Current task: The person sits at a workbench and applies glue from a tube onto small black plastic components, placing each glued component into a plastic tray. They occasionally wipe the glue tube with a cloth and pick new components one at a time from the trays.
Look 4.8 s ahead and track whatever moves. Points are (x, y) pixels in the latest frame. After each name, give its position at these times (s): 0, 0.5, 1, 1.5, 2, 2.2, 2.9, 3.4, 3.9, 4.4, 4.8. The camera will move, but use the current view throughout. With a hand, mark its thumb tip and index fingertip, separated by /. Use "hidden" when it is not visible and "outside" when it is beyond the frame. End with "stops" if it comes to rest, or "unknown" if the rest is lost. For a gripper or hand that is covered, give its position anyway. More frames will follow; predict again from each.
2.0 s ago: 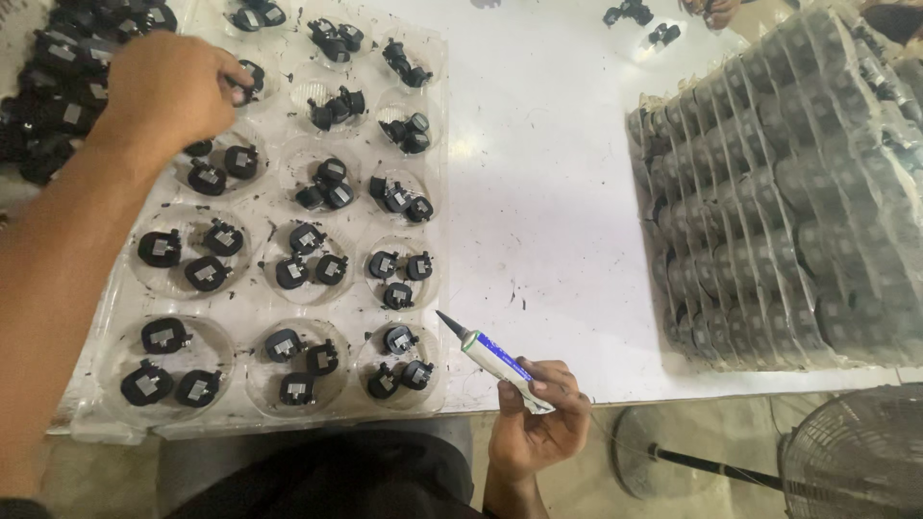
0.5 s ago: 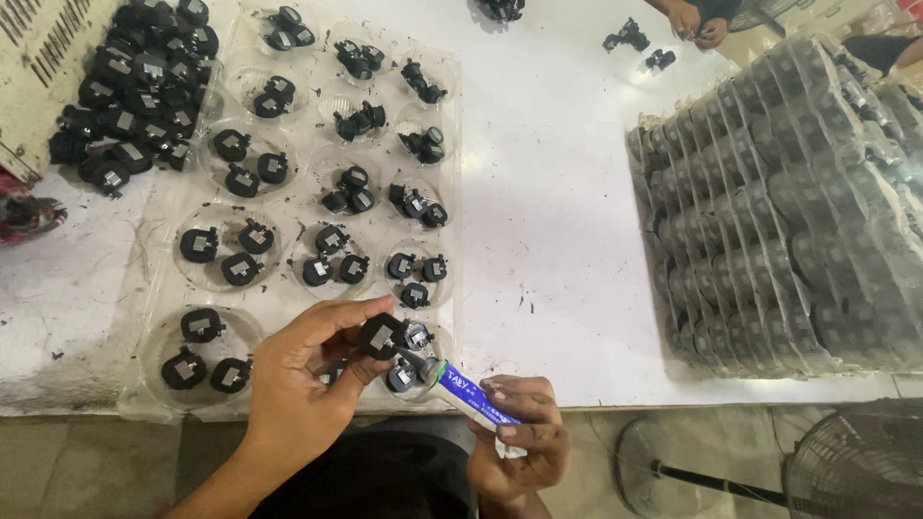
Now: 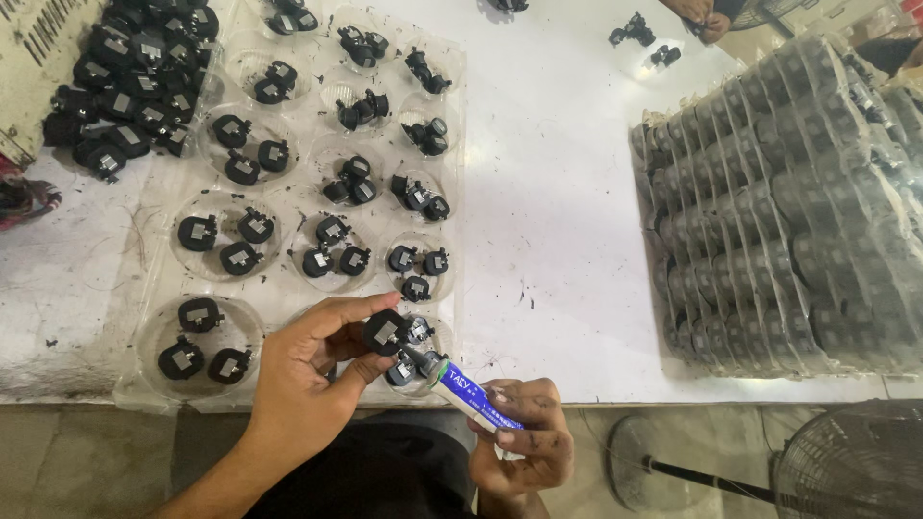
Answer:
blue and white glue tube: (470, 396) (475, 403) (479, 398) (475, 390) (501, 372) (505, 366) (499, 379) (484, 349) (467, 315) (461, 331) (461, 332)
small black plastic component: (385, 332) (380, 337) (399, 359) (392, 354) (241, 46) (249, 68) (250, 63) stops
small black plastic component: (281, 75) (281, 75) (281, 75) (281, 75) (281, 75) (281, 75) (309, 176) (329, 249) (372, 245) (380, 265) (379, 267)
left hand: (389, 357)/(392, 301) (392, 366)/(391, 305) (393, 379)/(407, 337) (381, 365)/(399, 330) (236, 74)/(227, 39) (233, 74)/(233, 49) (318, 79)/(324, 46) (344, 269)/(339, 211) (379, 274)/(380, 216) (385, 297)/(392, 237) (385, 298)/(389, 240)
right hand: (474, 404)/(505, 428) (477, 411)/(512, 433) (483, 411)/(517, 433) (485, 402)/(524, 421) (509, 391)/(541, 399) (514, 383)/(544, 391) (509, 394)/(532, 401) (491, 368)/(522, 368) (467, 325)/(503, 344) (470, 338)/(493, 357) (468, 339)/(492, 361)

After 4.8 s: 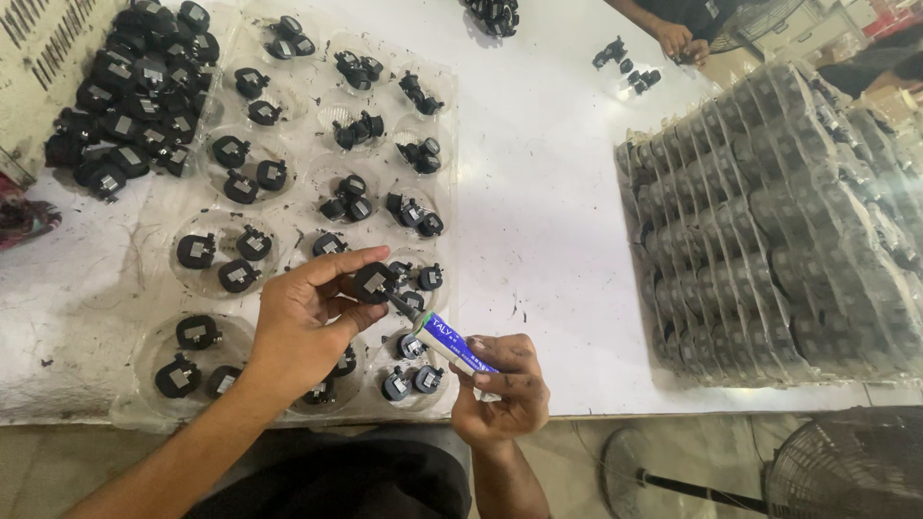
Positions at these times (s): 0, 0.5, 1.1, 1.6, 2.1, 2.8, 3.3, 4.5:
blue and white glue tube: (456, 346) (458, 346) (464, 353) (463, 345) (490, 347) (492, 354) (496, 325) (453, 395)
small black plastic component: (375, 283) (377, 284) (394, 308) (382, 301) (281, 79) (291, 96) stops
small black plastic component: (264, 112) (264, 112) (264, 112) (264, 112) hidden hidden (304, 154) (368, 340)
left hand: (381, 314)/(385, 256) (386, 317)/(392, 263) (383, 325)/(402, 296) (369, 310)/(381, 278) (278, 100)/(258, 67) (276, 110)/(239, 80) (303, 167)/(305, 156) (365, 360)/(366, 309)
right hand: (462, 353)/(486, 374) (465, 355)/(494, 375) (469, 360)/(500, 382) (472, 357)/(501, 374) (496, 364)/(525, 376) (497, 371)/(525, 381) (508, 343)/(531, 337) (455, 400)/(489, 421)

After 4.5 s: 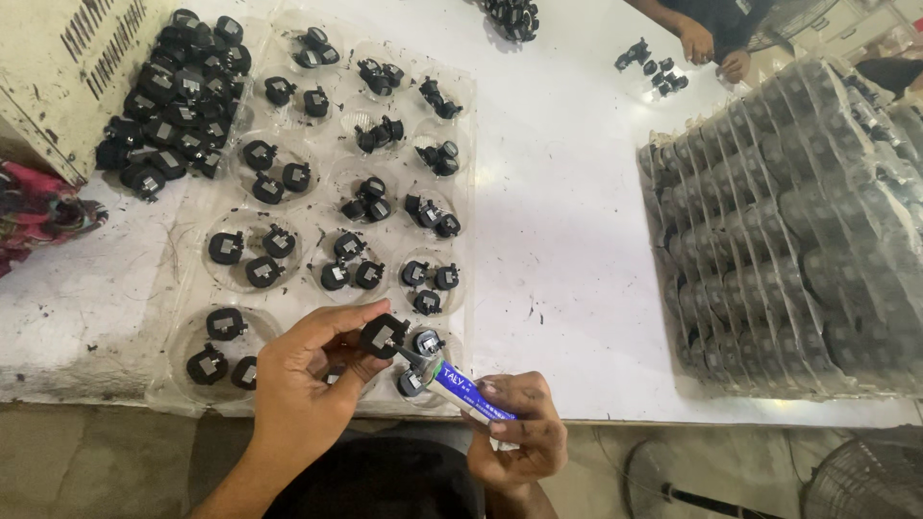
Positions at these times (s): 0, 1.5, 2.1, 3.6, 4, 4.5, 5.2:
blue and white glue tube: (467, 394) (474, 393) (516, 383) (526, 367) (504, 381) (493, 396) (494, 401)
small black plastic component: (384, 336) (399, 350) (355, 216) (293, 119) stops
small black plastic component: (372, 189) (372, 189) (372, 189) (402, 181) (423, 323) (425, 336) (415, 336)
left hand: (382, 356)/(382, 306) (386, 368)/(401, 337) (352, 246)/(343, 215) (399, 204)/(380, 189) (423, 342)/(420, 294) (420, 356)/(424, 309) (414, 360)/(417, 312)
right hand: (469, 399)/(502, 420) (478, 397)/(511, 421) (518, 396)/(554, 414) (530, 388)/(558, 393) (508, 394)/(542, 412) (495, 401)/(533, 428) (502, 403)/(529, 430)

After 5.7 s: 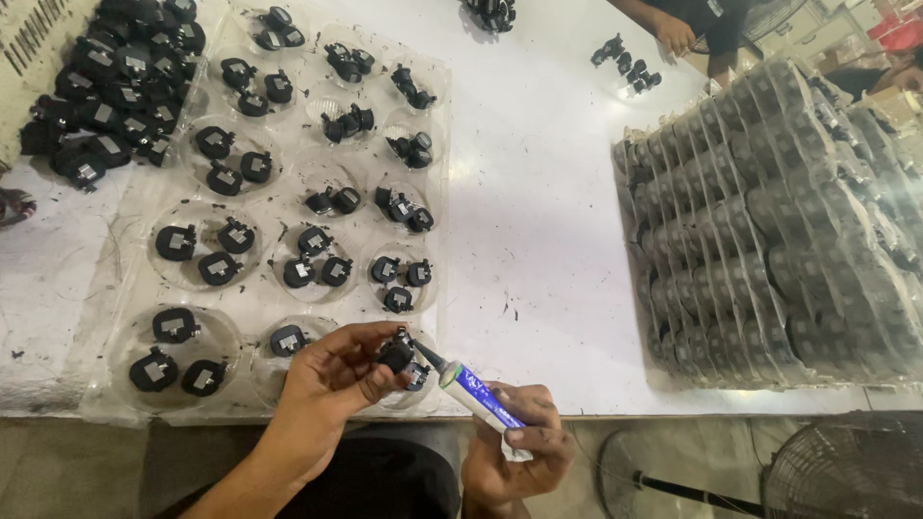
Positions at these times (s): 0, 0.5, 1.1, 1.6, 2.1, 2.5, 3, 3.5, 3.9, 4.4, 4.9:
blue and white glue tube: (480, 399) (464, 401) (535, 397) (516, 400) (495, 406) (471, 383) (463, 406) (460, 411) (459, 410) (460, 411) (472, 408)
small black plastic component: (395, 353) (392, 361) (323, 188) (326, 168) stops
small black plastic component: (319, 202) (319, 202) (319, 202) (319, 202) (323, 194) (333, 240) (392, 333) (390, 341) (386, 339) (381, 339) (400, 363)
left hand: (392, 375)/(399, 335) (377, 375)/(394, 343) (325, 215)/(316, 181) (301, 158)/(303, 158) (320, 217)/(300, 189) (330, 258)/(317, 229) (378, 356)/(381, 306) (384, 365)/(386, 315) (383, 366)/(385, 315) (388, 369)/(385, 316) (396, 386)/(406, 346)
right hand: (483, 407)/(515, 430) (467, 402)/(501, 429) (536, 414)/(570, 430) (521, 417)/(554, 428) (500, 422)/(533, 431) (477, 403)/(508, 399) (463, 416)/(503, 437) (465, 410)/(493, 441) (468, 413)/(491, 441) (468, 412)/(494, 442) (476, 414)/(505, 439)

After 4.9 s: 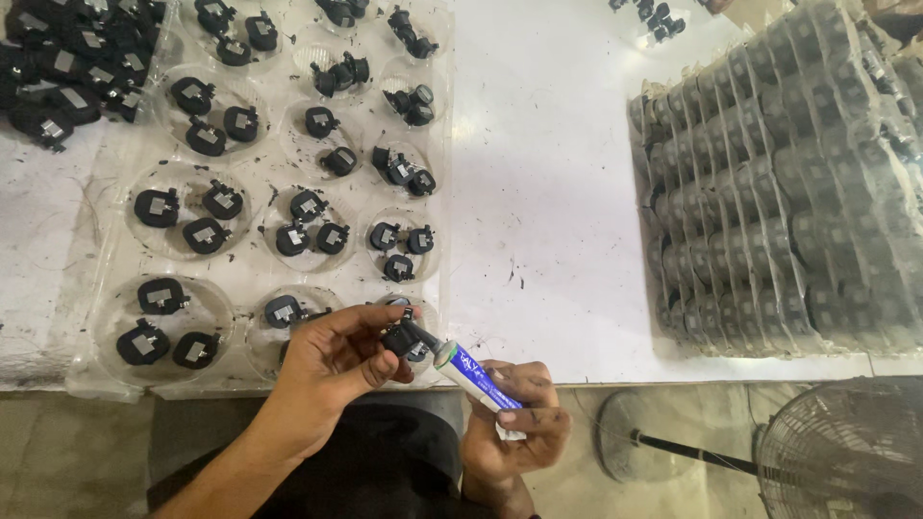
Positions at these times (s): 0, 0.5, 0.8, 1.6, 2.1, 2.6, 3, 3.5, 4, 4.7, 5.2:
blue and white glue tube: (476, 379) (474, 380) (535, 369) (520, 349) (513, 320) (480, 342) (470, 347) (468, 349) (468, 348) (472, 351) (472, 343)
small black plastic component: (399, 336) (395, 334) (346, 204) hidden hidden (297, 147) stops
small black plastic component: (340, 161) (340, 161) (340, 161) (340, 161) (380, 150) (386, 271) (389, 283) (383, 283) (384, 282) (392, 305) (385, 298)
left hand: (397, 357)/(408, 315) (385, 345)/(407, 316) (346, 231)/(340, 194) (317, 172)/(314, 135) (370, 180)/(364, 148) (382, 287)/(383, 241) (385, 303)/(392, 253) (383, 306)/(387, 254) (389, 312)/(390, 257) (384, 319)/(402, 289) (376, 305)/(387, 270)
right hand: (479, 385)/(509, 411) (472, 379)/(506, 407) (529, 378)/(566, 403) (517, 365)/(552, 384) (514, 335)/(542, 338) (484, 345)/(523, 371) (474, 349)/(505, 378) (473, 352)/(502, 381) (473, 349)/(502, 379) (475, 353)/(506, 382) (478, 350)/(511, 376)

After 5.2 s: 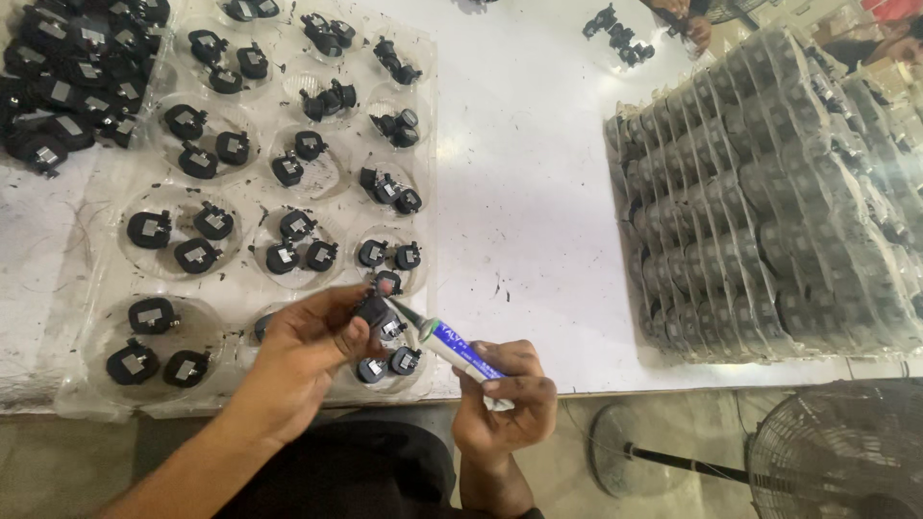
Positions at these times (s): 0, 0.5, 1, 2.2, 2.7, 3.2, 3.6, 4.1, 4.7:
blue and white glue tube: (460, 355) (502, 352) (512, 358) (461, 386) (445, 396) (448, 398) (453, 393) (452, 395) (455, 380)
small black plastic component: (374, 311) (317, 162) (325, 183) stops
small black plastic component: (313, 107) (313, 107) (326, 103) (361, 336) (351, 338) (349, 334) (351, 335) (371, 351) (371, 342)
left hand: (365, 320)/(375, 286) (302, 183)/(313, 152) (310, 119)/(317, 100) (361, 350)/(349, 300) (361, 353)/(357, 298) (358, 357)/(357, 301) (368, 363)/(365, 305) (370, 375)/(380, 333) (365, 348)/(383, 320)
right hand: (466, 362)/(498, 386) (496, 361)/(533, 383) (509, 370)/(542, 390) (452, 396)/(500, 413) (454, 397)/(482, 425) (450, 398)/(477, 425) (456, 396)/(485, 423) (465, 402)/(486, 428) (453, 386)/(492, 411)

